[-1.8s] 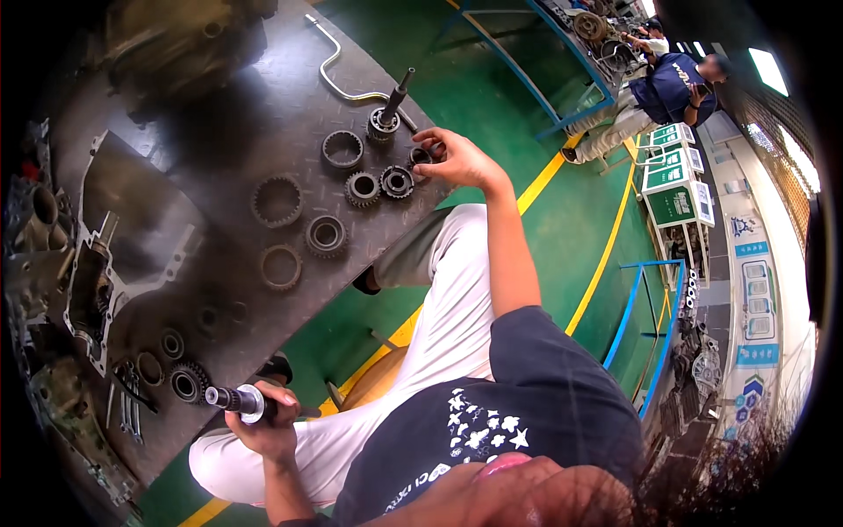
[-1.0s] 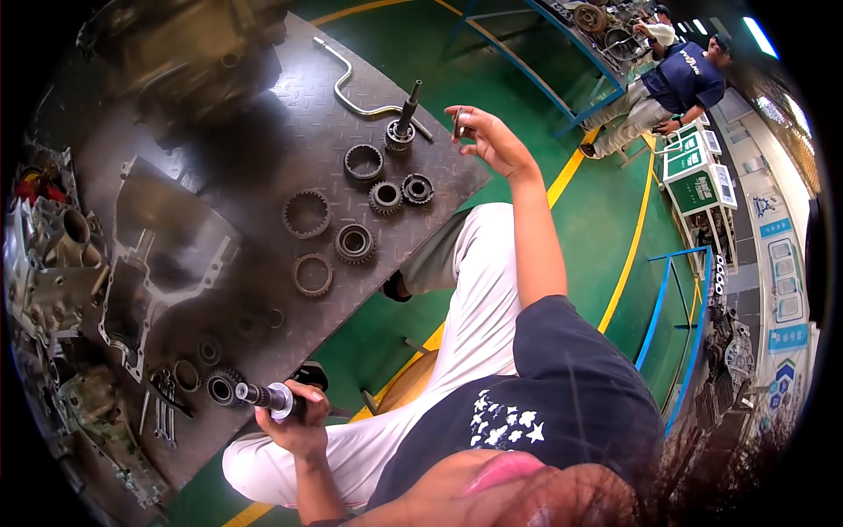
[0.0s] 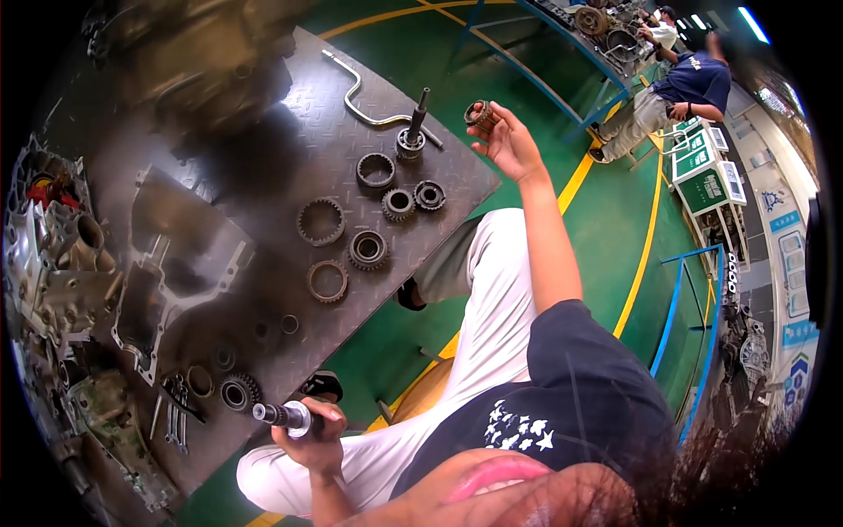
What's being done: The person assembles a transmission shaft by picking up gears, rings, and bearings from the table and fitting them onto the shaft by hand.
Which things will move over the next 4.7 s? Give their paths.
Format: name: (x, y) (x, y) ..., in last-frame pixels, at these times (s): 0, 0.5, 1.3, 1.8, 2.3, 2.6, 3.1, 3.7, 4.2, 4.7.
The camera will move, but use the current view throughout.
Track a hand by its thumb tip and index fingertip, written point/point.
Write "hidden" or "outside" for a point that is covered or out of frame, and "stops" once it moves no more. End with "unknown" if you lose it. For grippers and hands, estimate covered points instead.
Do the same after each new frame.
splined steel transmission shaft: (292, 418) (304, 422) (286, 425) (286, 423) (296, 421) (295, 418) (303, 414) (303, 406) stops
small brass synchronizer ring: (479, 116) (471, 142) hidden hidden hidden hidden (448, 168) stops
notched synchronizer hub: (429, 196) (429, 196) (421, 193) (429, 193) (439, 181) (434, 189) hidden hidden hidden (430, 193)
small steel gear: (398, 204) (398, 204) (398, 204) (398, 204) (398, 204) (398, 204) (402, 205) (426, 183) (399, 210) (394, 211)
left hand: (267, 417)/(329, 420) (272, 428)/(345, 422) (260, 433)/(326, 424) (262, 422)/(320, 426) (265, 425)/(332, 422) (264, 422)/(330, 421) (273, 417)/(346, 417) (273, 408)/(346, 409) stops
right hand: (492, 107)/(472, 109) (477, 127)/(468, 137) (428, 204)/(434, 187) (435, 217)/(436, 195) (446, 182)/(448, 180) (435, 200)/(439, 186) (407, 219)/(385, 192) (416, 182)/(401, 166) (396, 219)/(382, 196) (383, 260)/(359, 240)

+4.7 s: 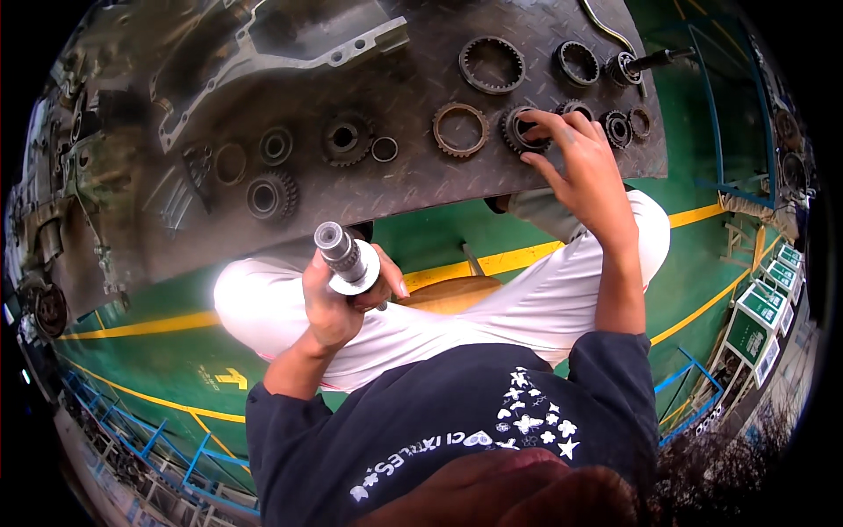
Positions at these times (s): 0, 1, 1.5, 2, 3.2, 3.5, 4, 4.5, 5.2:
splined steel transmission shaft: (349, 263) (342, 261) (339, 262) (331, 253) (170, 316) (173, 310) (178, 294) (186, 274) (384, 212)
left hand: (310, 248)/(390, 288) (299, 248)/(383, 290) (294, 254)/(382, 291) (281, 242)/(375, 282) (140, 331)/(214, 326) (143, 323)/(217, 321) (156, 303)/(217, 302) (161, 284)/(233, 287) (335, 204)/(429, 243)
right hand: (535, 154)/(529, 115) (578, 118)/(538, 98) (530, 164)/(531, 111) (530, 161)/(517, 125) (307, 214)/(257, 197) (289, 212)/(229, 193) (247, 172)/(220, 163) (395, 148)/(386, 122) (409, 173)/(383, 141)

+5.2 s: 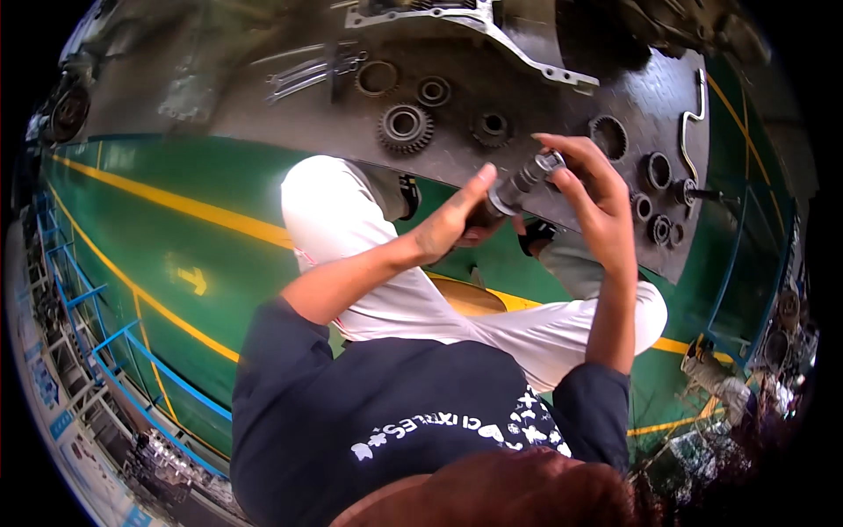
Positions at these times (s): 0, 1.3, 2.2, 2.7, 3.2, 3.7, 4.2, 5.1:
splined steel transmission shaft: (508, 194) (509, 192) (466, 180) (468, 181) (521, 208) (532, 192) (513, 212) (496, 189)
medium steel gear with cone: (608, 203) (608, 203) (608, 203) (609, 203) (601, 181) (529, 203) (499, 218) (493, 202)
small needle bearing sleeve: (549, 163) (516, 185) (468, 173) (469, 174) (530, 202) hidden hidden hidden
left hand: (485, 165)/(518, 236) (471, 148)/(513, 224) (421, 141)/(496, 210) (428, 143)/(497, 213) (489, 170)/(521, 242) (483, 168)/(525, 207) (460, 161)/(519, 183) (465, 164)/(493, 200)
right hand: (557, 177)/(549, 147) (528, 187)/(522, 149) (673, 208)/(670, 190) (597, 211)/(622, 179) (613, 191)/(604, 141) (513, 242)/(553, 123) (480, 264)/(520, 141) (579, 210)/(521, 175)

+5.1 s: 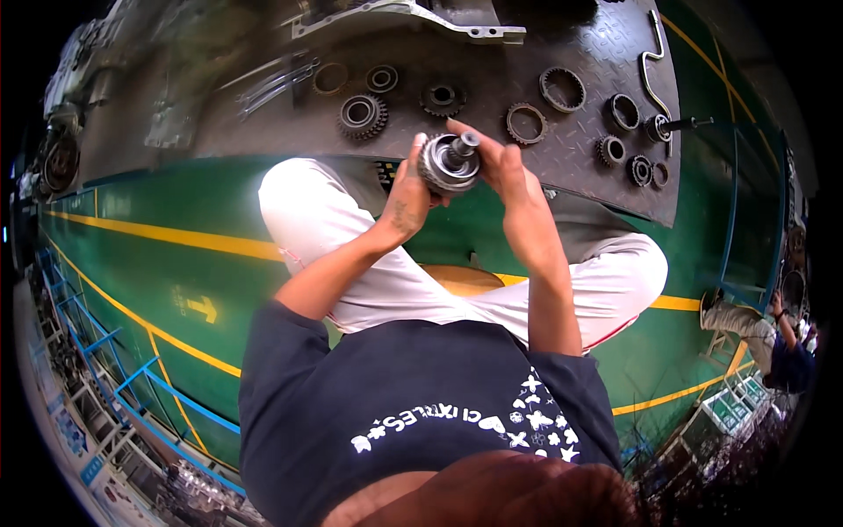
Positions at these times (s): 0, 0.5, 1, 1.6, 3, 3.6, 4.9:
splined steel transmission shaft: (454, 155) (406, 154) (392, 156) (396, 159) (477, 159) (490, 145) hidden
notched synchronizer hub: (640, 170) (640, 170) (643, 176) (682, 186) (466, 155) (482, 145) (637, 176)
medium steel gear with cone: (447, 165) (407, 159) (397, 165) (401, 169) (455, 171) (469, 161) hidden
left hand: (418, 137)/(455, 168) (414, 152)/(424, 170) (407, 156)/(406, 192) (409, 158)/(421, 182) (457, 165)/(466, 187) (455, 153)/(472, 190) unknown
right hand: (524, 147)/(467, 132) (499, 200)/(470, 143) (642, 184)/(660, 166) (682, 194)/(683, 182) (473, 203)/(457, 110) (486, 181)/(473, 122) (653, 181)/(677, 170)

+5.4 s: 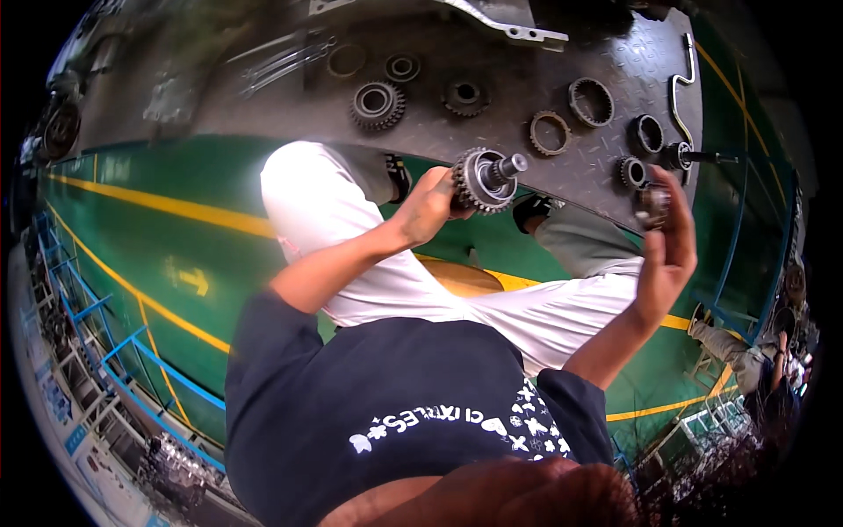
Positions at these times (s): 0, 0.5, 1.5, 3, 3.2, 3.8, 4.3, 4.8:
splined steel transmission shaft: (498, 173) (501, 177) (513, 185) (440, 198) (428, 202) (416, 203) (437, 208) (457, 211)
small brass synchronizer ring: (652, 206) (496, 186) (518, 167) (581, 152) stops
medium steel gear with cone: (483, 180) (475, 189) (491, 192) (435, 203) (423, 207) (415, 208) (433, 210) (447, 213)
left hand: (459, 165)/(469, 206) (456, 161)/(474, 203) (463, 174)/(478, 209) (418, 193)/(443, 188) (409, 196)/(433, 190) (405, 200)/(424, 193) (424, 205)/(448, 206) (433, 204)/(459, 203)
right hand: (635, 222)/(661, 176) (494, 224)/(504, 116) (524, 207)/(549, 118) (640, 160)/(642, 139) (633, 156)/(632, 139) (649, 155)/(643, 148) (585, 167)/(592, 134) (582, 167)/(581, 126)

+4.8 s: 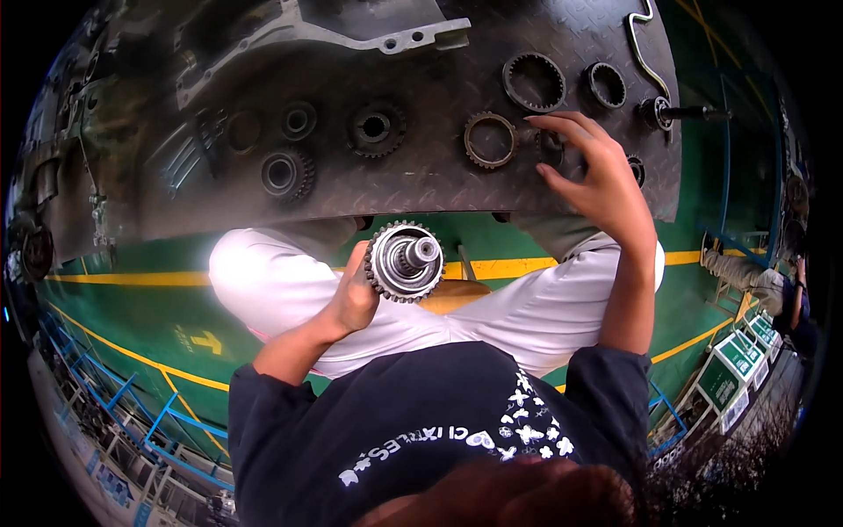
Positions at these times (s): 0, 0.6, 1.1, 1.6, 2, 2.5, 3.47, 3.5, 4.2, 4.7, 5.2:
splined steel transmission shaft: (414, 256) (459, 215) (465, 220) (461, 217) (446, 209) (455, 209) (461, 210) (460, 207) (445, 188) (455, 197) (295, 182)
small brass synchronizer ring: (549, 149) (447, 234) (445, 233) (456, 202) (432, 222) (440, 221) (448, 203) (446, 209) (427, 212) (437, 214) (570, 151)
medium steel gear with cone: (403, 261) (433, 232) (438, 235) (442, 230) (422, 230) (430, 230) (441, 232) (438, 230) (424, 214) (432, 219) (305, 197)
left hand: (383, 260)/(417, 241) (404, 218)/(436, 253) (409, 221)/(436, 252) (408, 216)/(439, 250) (387, 208)/(440, 241) (392, 210)/(440, 247) (410, 217)/(443, 251) (407, 215)/(442, 247) (401, 212)/(444, 228) (401, 210)/(434, 247) (304, 207)/(328, 241)
right hand: (549, 170)/(538, 120) (448, 279)/(418, 170) (453, 274)/(417, 183) (456, 252)/(448, 159) (442, 263)/(431, 182) (451, 262)/(422, 174) (450, 209)/(454, 163) (445, 226)/(452, 179) (442, 242)/(405, 185) (459, 244)/(415, 181) (571, 167)/(581, 128)

